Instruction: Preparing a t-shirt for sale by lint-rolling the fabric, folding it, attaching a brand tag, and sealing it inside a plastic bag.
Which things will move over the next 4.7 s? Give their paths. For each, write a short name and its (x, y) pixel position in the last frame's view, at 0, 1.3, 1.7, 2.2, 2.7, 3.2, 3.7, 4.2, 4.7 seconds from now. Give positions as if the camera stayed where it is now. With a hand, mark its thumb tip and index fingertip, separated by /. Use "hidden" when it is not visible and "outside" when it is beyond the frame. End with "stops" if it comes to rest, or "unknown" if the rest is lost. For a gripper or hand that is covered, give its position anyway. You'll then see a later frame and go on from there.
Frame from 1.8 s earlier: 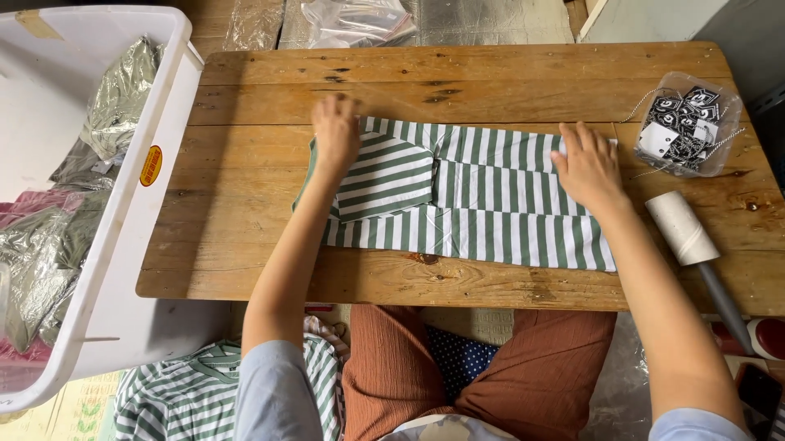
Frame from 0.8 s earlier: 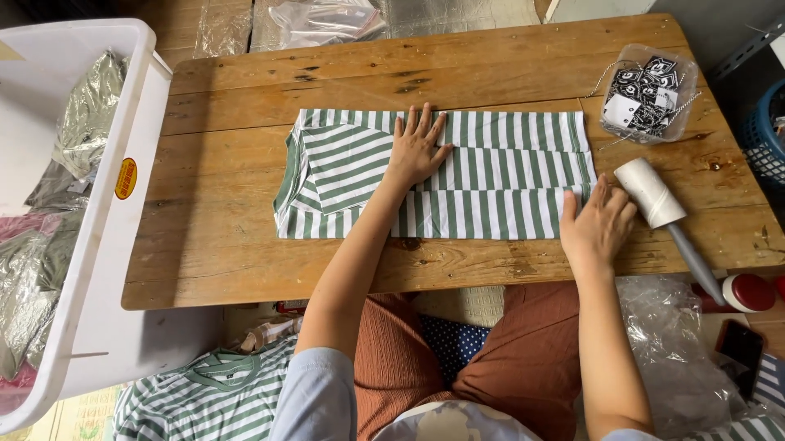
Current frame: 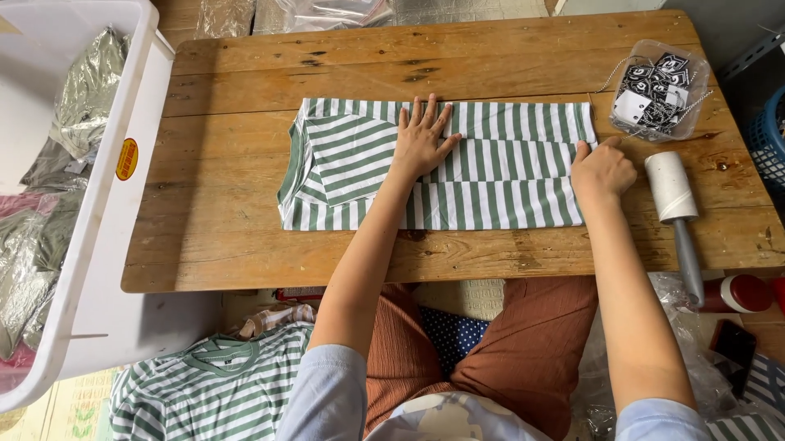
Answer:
green and white striped t-shirt: (439, 167) (361, 152) (351, 144) (338, 161) (333, 220) (333, 220) (409, 191) (439, 164) (458, 171)
left hand: (460, 135)/(449, 105) (364, 93)/(378, 85) (323, 97)/(348, 88) (263, 100)/(300, 91) (327, 128)/(299, 97) (400, 180)/(368, 142) (430, 200)/(401, 157) (430, 167)/(441, 170) (389, 109)/(417, 113)
right hand: (580, 146)/(612, 149) (393, 67)/(371, 52) (425, 114)/(425, 89) (386, 145)/(402, 118) (393, 150)/(391, 117) (416, 175)/(418, 141) (458, 164)/(476, 149) (466, 145)/(450, 115) (474, 245)/(445, 185)

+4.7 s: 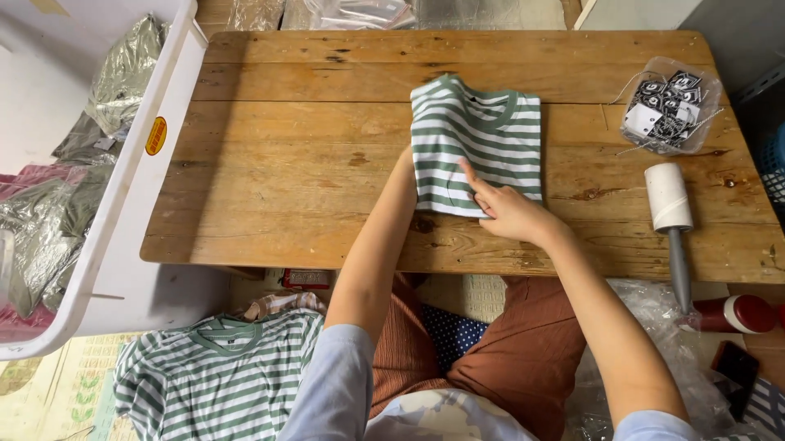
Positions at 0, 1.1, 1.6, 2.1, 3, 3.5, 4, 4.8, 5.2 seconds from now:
green and white striped t-shirt: (476, 147) (466, 167) stops
black brand tag with string: hidden hidden hidden hidden hidden hidden (695, 54) (499, 98) (497, 106)
left hand: (412, 94)/(438, 101) (406, 138)/(408, 97) (477, 129)/(453, 100) (459, 111)/(459, 106) (463, 109)/(467, 105) (463, 113)/(466, 106) (460, 109)/(463, 106) (461, 111)/(458, 110) (460, 112)/(458, 111)
right hand: (486, 223)/(462, 165) (463, 196)/(484, 156) (468, 197)/(487, 157) (691, 84)/(691, 62) (662, 106)/(659, 105) (677, 95)/(673, 92) (692, 47)/(703, 34) (499, 107)/(494, 101) (483, 119)/(484, 114)

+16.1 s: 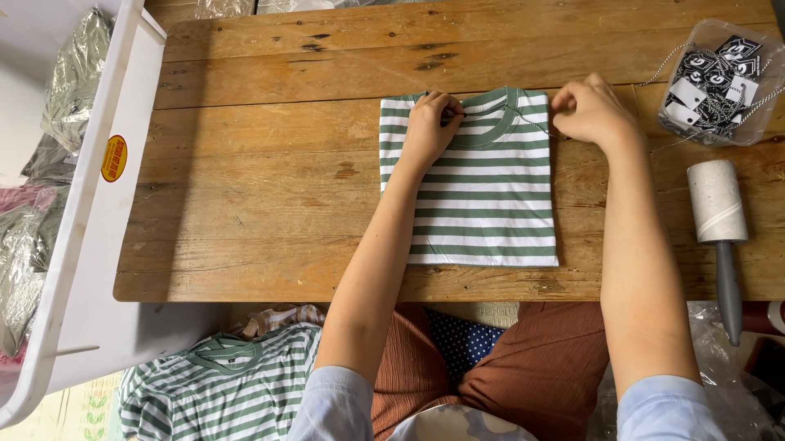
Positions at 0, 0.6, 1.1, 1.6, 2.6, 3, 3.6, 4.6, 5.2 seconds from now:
black brand tag with string: (552, 115) (502, 114) (495, 116) (489, 119) (489, 115) (489, 115) (491, 114) (491, 117) (490, 121)
right hand: (567, 122)/(557, 111) (486, 110)/(483, 106) (475, 115)/(473, 108) stops

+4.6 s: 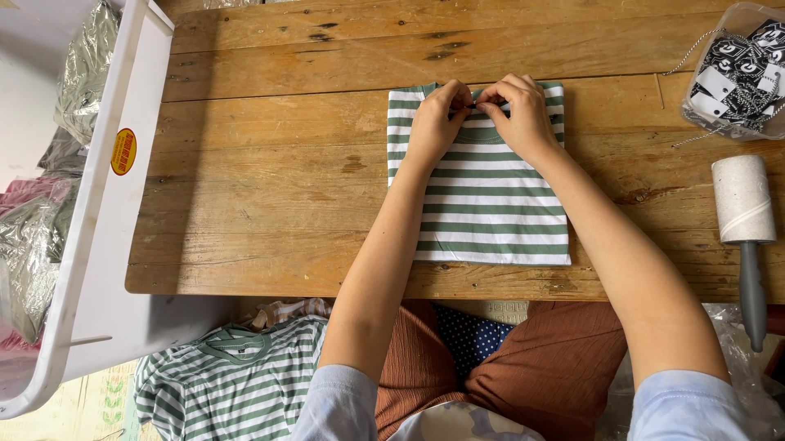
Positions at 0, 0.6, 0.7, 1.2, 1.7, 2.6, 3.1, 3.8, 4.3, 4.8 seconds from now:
right hand: (481, 107)/(482, 102) (483, 109)/(482, 105) (483, 109)/(482, 106) (478, 112)/(483, 106) (482, 111)/(484, 106) (481, 110)/(479, 101) (483, 108)/(478, 101) (482, 110)/(490, 81) (488, 108)/(488, 104) (486, 108)/(486, 104)

